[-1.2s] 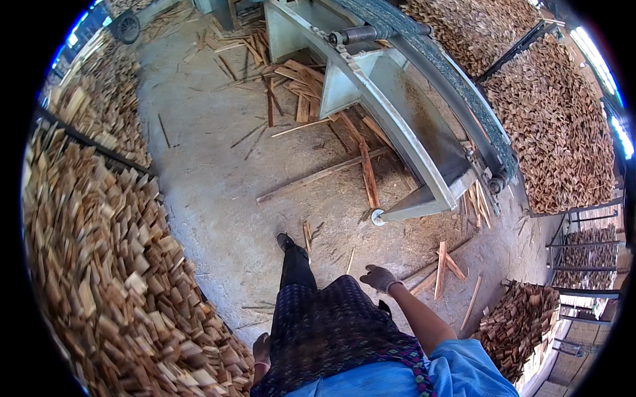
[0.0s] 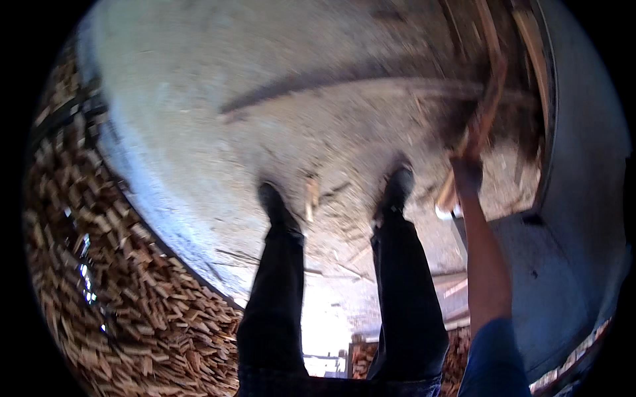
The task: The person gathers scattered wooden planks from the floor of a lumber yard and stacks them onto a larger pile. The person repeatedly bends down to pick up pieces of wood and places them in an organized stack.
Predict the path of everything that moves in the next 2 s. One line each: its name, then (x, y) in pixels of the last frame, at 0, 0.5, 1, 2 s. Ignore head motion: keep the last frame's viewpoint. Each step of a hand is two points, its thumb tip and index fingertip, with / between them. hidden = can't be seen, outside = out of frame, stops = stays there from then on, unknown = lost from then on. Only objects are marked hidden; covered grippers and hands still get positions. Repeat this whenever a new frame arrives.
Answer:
reddish-brown wooden plank: (478, 129) (370, 166) (345, 211) hidden
left hand: (250, 373)/(250, 368) (279, 343)/(280, 335) (307, 350)/(311, 337) (191, 320)/(199, 315)
right hand: (455, 159)/(474, 160) (397, 211)/(422, 176) (111, 329)/(98, 269) outside

